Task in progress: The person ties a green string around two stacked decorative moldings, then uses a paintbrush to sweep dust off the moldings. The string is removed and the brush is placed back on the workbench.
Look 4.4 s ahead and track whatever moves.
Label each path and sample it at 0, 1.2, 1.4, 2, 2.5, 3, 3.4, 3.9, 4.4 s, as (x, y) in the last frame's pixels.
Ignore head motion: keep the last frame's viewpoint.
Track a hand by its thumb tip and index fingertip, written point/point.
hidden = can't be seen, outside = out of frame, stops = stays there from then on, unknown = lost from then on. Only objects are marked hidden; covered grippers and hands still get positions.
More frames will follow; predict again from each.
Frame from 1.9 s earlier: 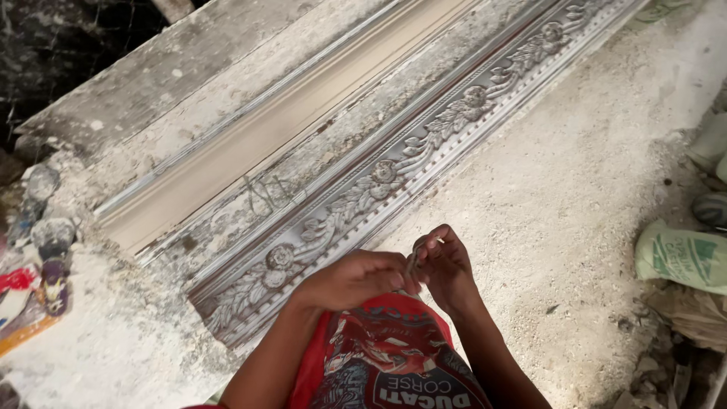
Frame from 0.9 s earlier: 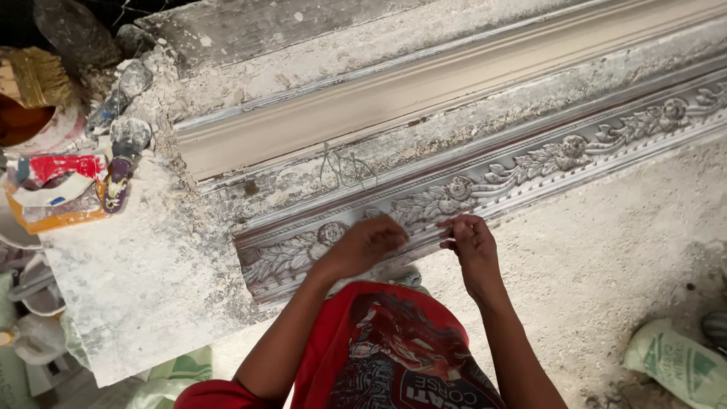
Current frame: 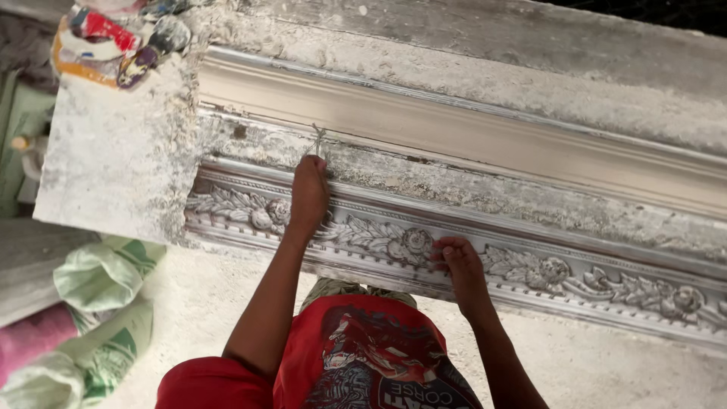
green string loops: (319, 143) (324, 152) (329, 165) (345, 213) (371, 208) (395, 219) (487, 221) (602, 228) (626, 237)
left hand: (322, 164)/(322, 160) (305, 163)/(306, 152) (321, 171)/(322, 160) (321, 213)/(339, 193) (345, 219)/(356, 185) (386, 214)/(384, 183) (481, 214)/(476, 185) (633, 230)/(640, 196) (656, 236)/(684, 207)
right hand: (449, 248)/(440, 243) (410, 243)/(405, 238) (371, 224)/(374, 204) (336, 213)/(336, 196) (368, 216)/(377, 209) (403, 227)/(407, 220) (505, 237)/(509, 228) (599, 244)/(589, 236) (660, 256)/(641, 269)

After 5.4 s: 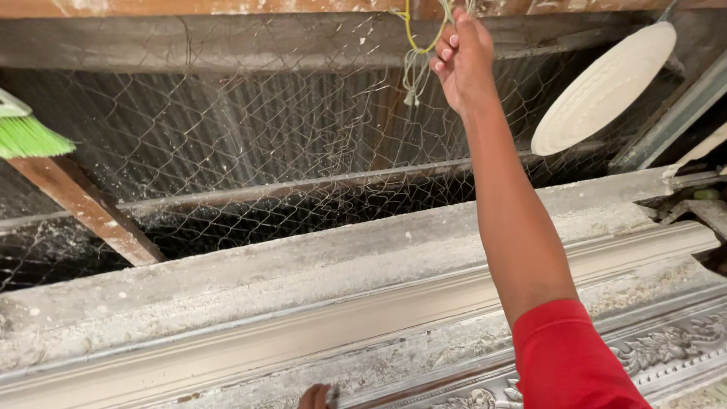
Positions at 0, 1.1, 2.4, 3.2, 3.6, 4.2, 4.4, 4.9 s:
left hand: (334, 378)/(333, 359) outside outside outside outside outside outside outside
right hand: outside/(451, 7) outside outside outside outside outside outside outside

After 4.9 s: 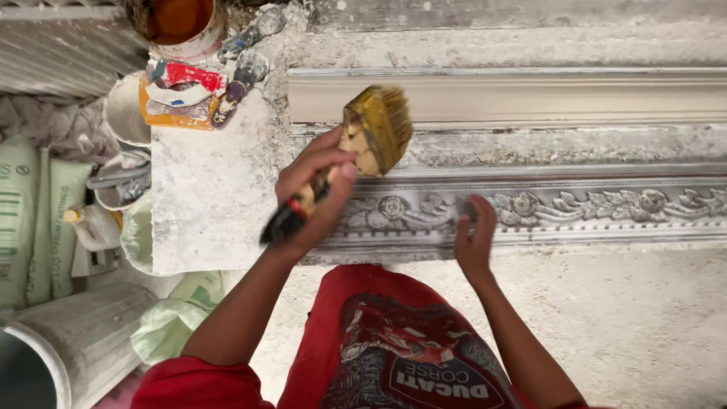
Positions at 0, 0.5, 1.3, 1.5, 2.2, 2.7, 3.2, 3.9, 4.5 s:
paintbrush with black-tipped handle: (346, 153) (510, 191) outside outside outside outside outside outside outside
left hand: (347, 174)/(346, 162) (471, 248)/(485, 244) outside outside outside outside outside outside outside
right hand: (463, 215)/(469, 199) (541, 316)/(549, 301) (714, 325)/(720, 315) outside outside outside outside outside outside

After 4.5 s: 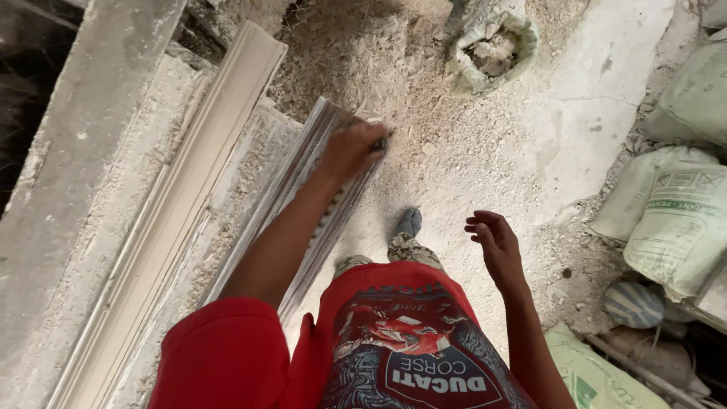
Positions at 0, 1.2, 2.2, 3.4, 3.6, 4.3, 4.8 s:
paintbrush with black-tipped handle: (378, 142) (217, 405) outside outside outside outside (169, 360)
left hand: (388, 150)/(386, 136) outside/(224, 398) outside outside outside outside (179, 365)/(188, 366)
right hand: (478, 225)/(474, 213) outside outside outside outside outside outside

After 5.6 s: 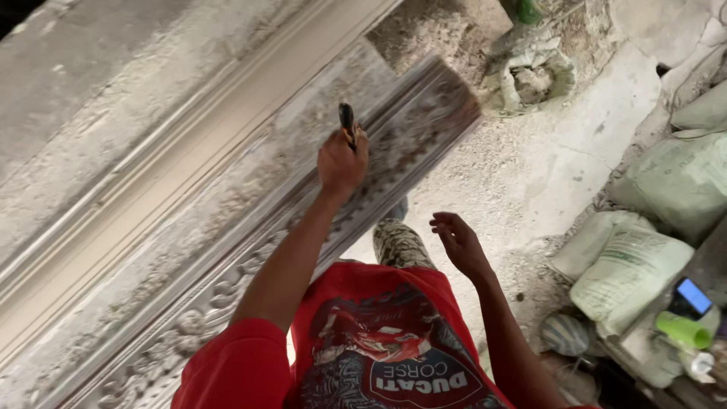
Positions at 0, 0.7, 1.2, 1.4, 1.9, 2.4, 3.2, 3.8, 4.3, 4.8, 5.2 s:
paintbrush with black-tipped handle: (349, 127) (452, 32) (457, 105) (430, 119) (361, 179) (267, 248) outside outside outside outside outside
left hand: (361, 135)/(355, 133) (459, 39)/(448, 44) (465, 94)/(456, 100) (435, 115)/(433, 97) (371, 181)/(365, 161) (276, 249)/(259, 232) outside outside outside outside outside
right hand: (437, 228)/(432, 218) (498, 173)/(490, 167) (499, 164)/(490, 158) (490, 160)/(478, 150) (455, 179)/(445, 173) (392, 219)/(384, 212) (169, 381)/(168, 371) outside outside outside outside

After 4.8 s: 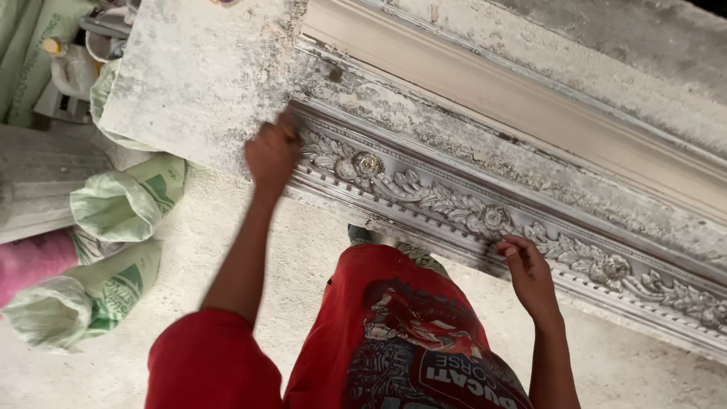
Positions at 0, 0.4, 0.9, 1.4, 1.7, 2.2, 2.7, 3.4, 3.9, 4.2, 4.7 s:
paintbrush with black-tipped handle: (289, 127) (349, 137) (372, 149) (495, 209) (500, 223) (601, 247) (612, 262) outside outside outside outside
left hand: (294, 133)/(283, 130) (366, 146)/(358, 151) (391, 155)/(389, 139) (507, 218)/(485, 222) (498, 224)/(503, 203) (606, 255)/(593, 250) (624, 268)/(620, 252) outside outside outside outside
right hand: (509, 249)/(505, 237) (505, 248)/(502, 237) (506, 267)/(504, 256) (521, 290)/(520, 279) (531, 310)/(528, 298) (583, 328)/(579, 317) (685, 401)/(682, 388) outside outside outside outside

